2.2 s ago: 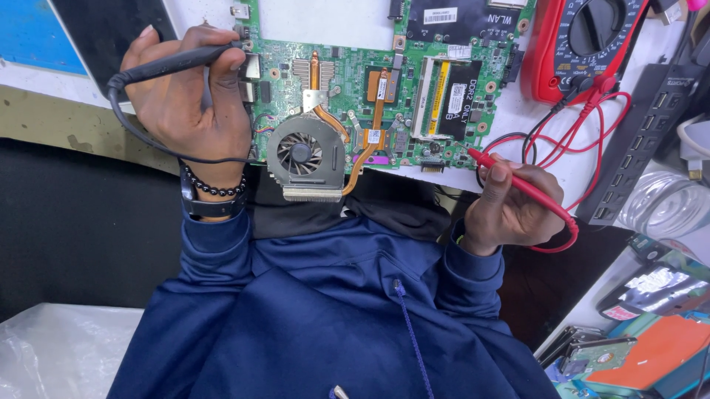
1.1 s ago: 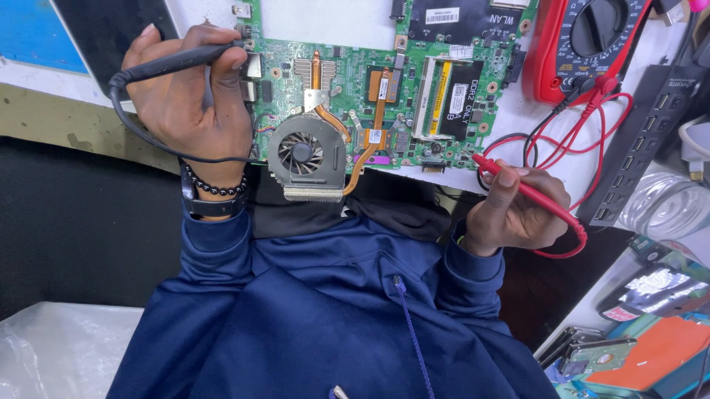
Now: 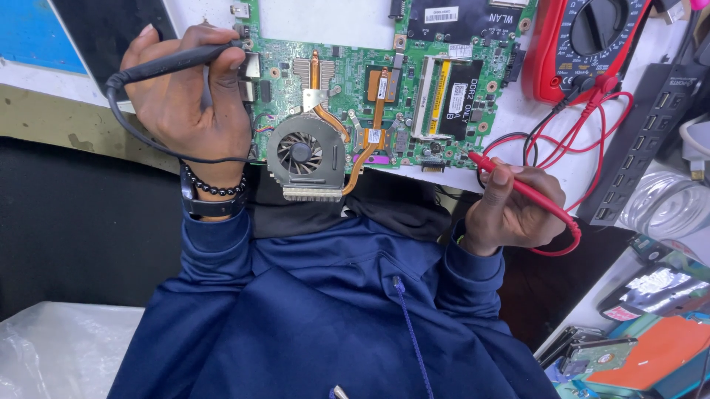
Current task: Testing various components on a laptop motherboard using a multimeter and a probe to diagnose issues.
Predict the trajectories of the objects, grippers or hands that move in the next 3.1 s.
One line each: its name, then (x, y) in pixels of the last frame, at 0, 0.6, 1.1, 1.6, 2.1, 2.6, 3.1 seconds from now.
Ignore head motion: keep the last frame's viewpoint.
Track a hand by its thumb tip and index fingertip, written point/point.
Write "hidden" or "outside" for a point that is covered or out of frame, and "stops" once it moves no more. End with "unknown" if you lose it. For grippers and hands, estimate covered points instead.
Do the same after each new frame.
red multimeter probe: (524, 188) (523, 188) (523, 188) (523, 188) (526, 191) (542, 204) (624, 341)
black multimeter probe: (173, 62) (173, 62) (172, 62) (173, 61) (173, 61) (179, 63) (188, 51)
left hand: (234, 56)/(228, 37) (234, 57)/(227, 35) (231, 56)/(227, 37) (233, 56)/(227, 36) (232, 54)/(228, 36) (231, 54)/(227, 36) (247, 51)/(246, 32)
right hand: (505, 167)/(520, 174) (504, 166)/(517, 172) (505, 167)/(517, 173) (504, 166)/(517, 173) (505, 169)/(520, 176) (518, 184)/(542, 187) (631, 391)/(637, 367)

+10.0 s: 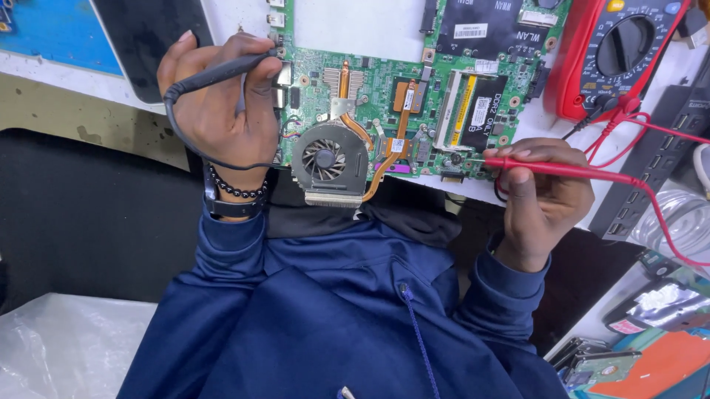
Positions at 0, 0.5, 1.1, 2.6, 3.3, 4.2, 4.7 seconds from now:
red multimeter probe: (560, 170) (568, 187) (568, 184) (565, 179) (569, 183) (702, 287) outside
black multimeter probe: (220, 72) (218, 69) (217, 67) (222, 67) (231, 64) (235, 68) (237, 59)
right hand: (520, 165)/(525, 158) (528, 165)/(542, 167) (524, 163)/(539, 163) (523, 161)/(536, 161) (529, 164)/(541, 166) (664, 331)/(657, 303) (366, 391)/(360, 362)

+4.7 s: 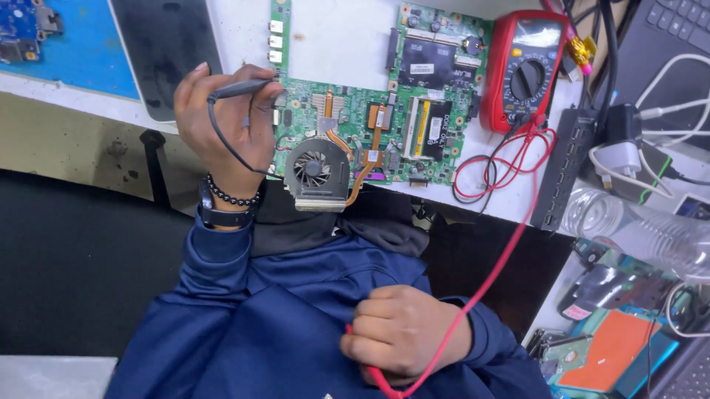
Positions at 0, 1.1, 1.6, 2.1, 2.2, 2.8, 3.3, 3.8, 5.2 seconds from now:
red multimeter probe: (373, 369) (516, 176) (507, 157) (491, 164) (489, 164) (513, 152) (504, 156) (500, 156) (504, 151)
black multimeter probe: (241, 88) (227, 101) stops
right hand: (359, 359)/(350, 343) (479, 159)/(499, 162) (488, 147)/(489, 140) (481, 144)/(483, 144) (476, 145)/(485, 145) (499, 142)/(506, 137) (490, 139)/(496, 135) (487, 141)/(490, 137) (494, 134)/(495, 130)

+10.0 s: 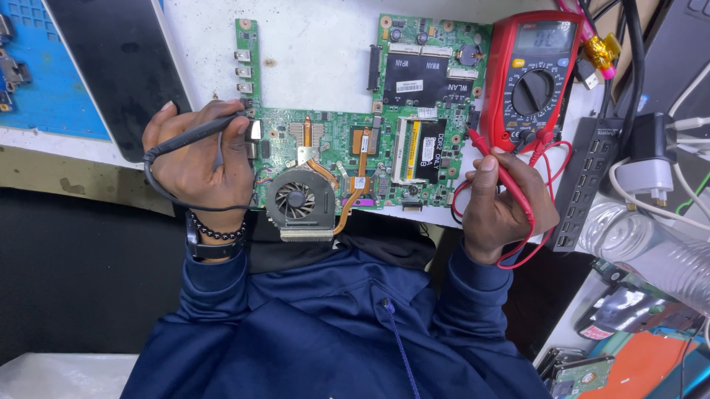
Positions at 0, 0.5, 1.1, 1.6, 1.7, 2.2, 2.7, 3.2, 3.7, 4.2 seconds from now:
red multimeter probe: (506, 177) (506, 177) (505, 177) (505, 177) (506, 177) (504, 177) (510, 185) (510, 184) (500, 186) (487, 194)
right hand: (494, 159)/(497, 152) (492, 158)/(496, 151) (492, 157)/(496, 152) (492, 158)/(496, 151) (492, 159)/(497, 152) (491, 159)/(494, 152) (498, 163)/(501, 159) (499, 162)/(501, 160) (490, 162)/(493, 162) (476, 166)/(479, 166)

